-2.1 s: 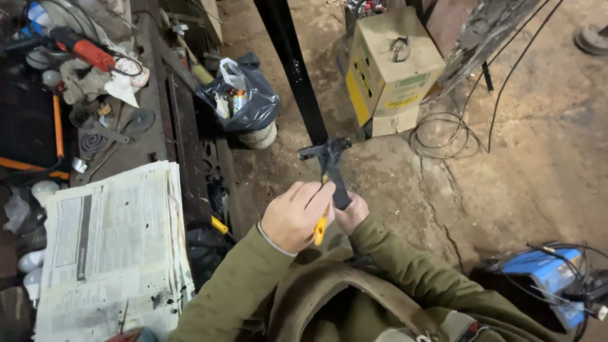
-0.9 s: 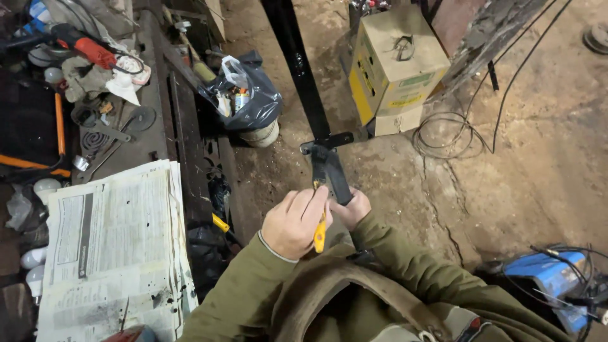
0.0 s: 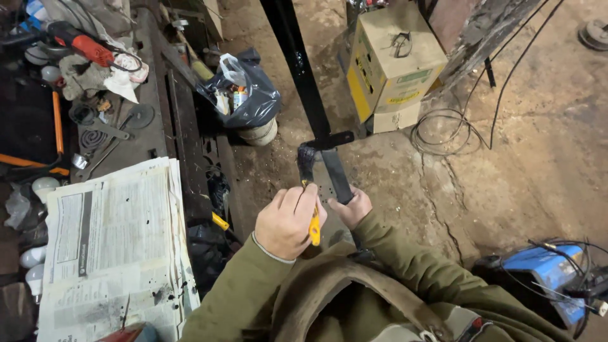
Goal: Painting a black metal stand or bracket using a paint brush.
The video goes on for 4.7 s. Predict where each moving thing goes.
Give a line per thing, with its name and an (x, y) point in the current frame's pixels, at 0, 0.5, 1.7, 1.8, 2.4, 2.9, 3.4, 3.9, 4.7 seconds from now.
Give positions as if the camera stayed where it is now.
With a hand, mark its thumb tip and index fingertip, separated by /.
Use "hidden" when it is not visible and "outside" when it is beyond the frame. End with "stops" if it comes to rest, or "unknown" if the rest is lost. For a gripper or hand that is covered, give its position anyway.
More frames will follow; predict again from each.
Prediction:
yellow-handled paint brush: (310, 195) (302, 195) (297, 158) (272, 166) (331, 177) (337, 173) (323, 173) (310, 173) (343, 169)
black metal bracket: (323, 132) (327, 131) (327, 128) (326, 131) (326, 120) (326, 117) (320, 120) (326, 120) (319, 121)
left hand: (319, 201)/(316, 184) (307, 196)/(306, 181) (302, 160)/(300, 151) (283, 164)/(282, 157) (331, 188)/(332, 167) (336, 183)/(337, 163) (331, 177)/(324, 161) (318, 178)/(313, 161) (348, 185)/(350, 164)
right hand: (330, 201)/(336, 195) (331, 200)/(342, 200) (331, 202)/(342, 201) (331, 201)/(340, 198) (330, 193)/(332, 191) (336, 183)/(331, 181) (325, 191)/(325, 185) (331, 192)/(338, 193) (334, 185)/(333, 172)

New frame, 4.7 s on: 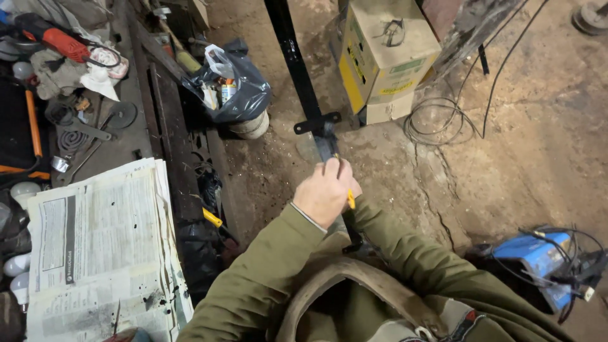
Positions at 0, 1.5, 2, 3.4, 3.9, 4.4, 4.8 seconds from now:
yellow-handled paint brush: (339, 165) (269, 212) (275, 216) (276, 238) (274, 244) (278, 235) (279, 227)
black metal bracket: (314, 116) (333, 122) (321, 106) (333, 192) (339, 218) (342, 219) (344, 227)
left hand: (344, 182)/(346, 160) (282, 219)/(282, 204) (288, 225)/(288, 216) (297, 245)/(286, 239) (295, 251)/(285, 246) (299, 244)/(288, 238) (300, 237)/(290, 231)
right hand: (330, 181)/(328, 168) (327, 195)/(339, 201) (320, 183)/(330, 195) (332, 207)/(341, 208) (338, 228)/(346, 228) stops

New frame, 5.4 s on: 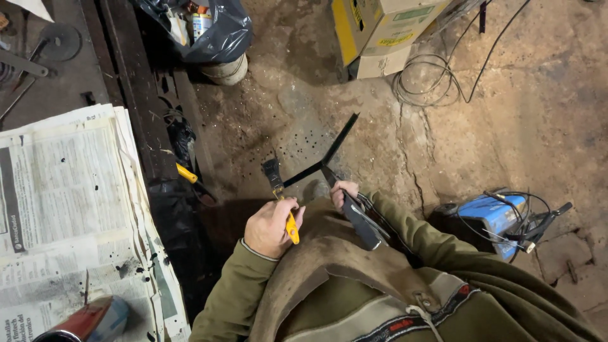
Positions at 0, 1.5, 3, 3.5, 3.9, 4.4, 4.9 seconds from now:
yellow-handled paint brush: (281, 200) (299, 146) (138, 326) (184, 277) (254, 164) (272, 156) (266, 160)
black metal bracket: (340, 191) (329, 164) (318, 150) (311, 144) (310, 151) (314, 153) (316, 148)
left hand: (304, 210)/(293, 204) (326, 146)/(310, 144) (143, 333)/(138, 321) (190, 271)/(191, 258) (284, 174)/(265, 167) (297, 163)/(281, 158) (291, 167)/(276, 161)
right hand: (332, 189)/(341, 190) (362, 154)/(342, 181) (354, 129)/(341, 146) (346, 125)/(329, 144) (337, 147)/(321, 165) (315, 182)/(313, 180) (326, 203)/(320, 179)

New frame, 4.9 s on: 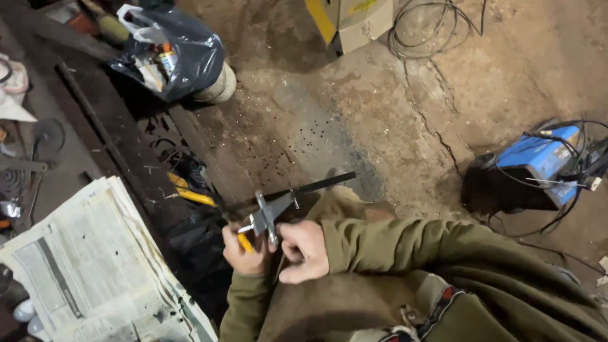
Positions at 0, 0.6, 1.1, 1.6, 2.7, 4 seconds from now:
yellow-handled paint brush: (234, 226) (235, 235) (237, 228) (243, 222) stops
black metal bracket: (275, 208) (286, 201) (288, 199) (290, 196) (290, 198) (285, 202)
left hand: (261, 225)/(244, 224) (265, 231)/(243, 231) (263, 227)/(246, 227) (268, 220)/(253, 221) (274, 213)/(256, 218) (277, 219)/(258, 221)
right hand: (285, 277)/(278, 248) (297, 283)/(287, 252) (297, 280)/(290, 248) (298, 274)/(294, 245) (293, 253)/(295, 233) (296, 238)/(295, 225)

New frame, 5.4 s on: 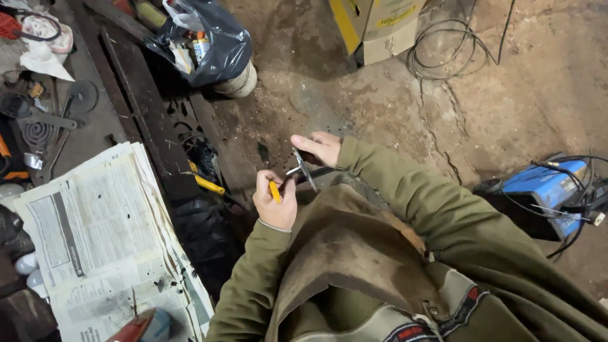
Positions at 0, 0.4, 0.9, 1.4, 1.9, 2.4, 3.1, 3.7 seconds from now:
yellow-handled paint brush: (270, 175) (275, 172) (275, 171) (270, 173) (262, 174) (212, 263) outside outside
left hand: (293, 177)/(279, 181) (296, 176)/(283, 179) (297, 175)/(285, 178) (293, 172)/(280, 177) (284, 174)/(272, 178) (225, 270)/(217, 258) outside outside
right hand: (295, 142)/(315, 162) (299, 136)/(307, 160) (334, 156)/(325, 196) (325, 152)/(322, 190) (313, 155)/(309, 188) (319, 144)/(315, 174) (339, 128)/(348, 159) (350, 124)/(359, 161)

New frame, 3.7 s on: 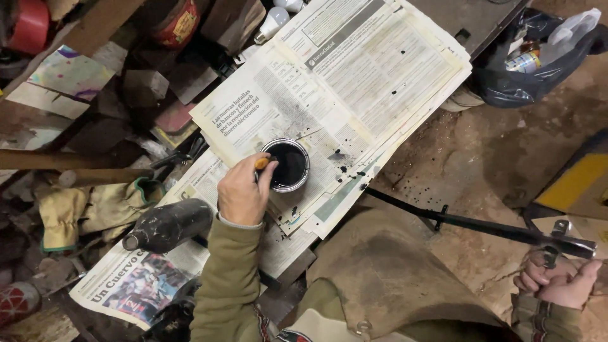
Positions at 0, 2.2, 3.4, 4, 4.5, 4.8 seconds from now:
yellow-handled paint brush: (263, 164) (208, 127) outside outside outside outside
black metal bracket: (489, 227) (485, 213) (570, 226) (567, 226) (573, 231) (587, 234)
left hand: (274, 163)/(265, 155) (198, 111)/(195, 98) outside outside outside (595, 228)/(600, 222)
right hand: (602, 258)/(538, 270) (579, 252)/(523, 246) outside/(570, 232) outside/(551, 237) outside/(556, 253) outside/(581, 241)

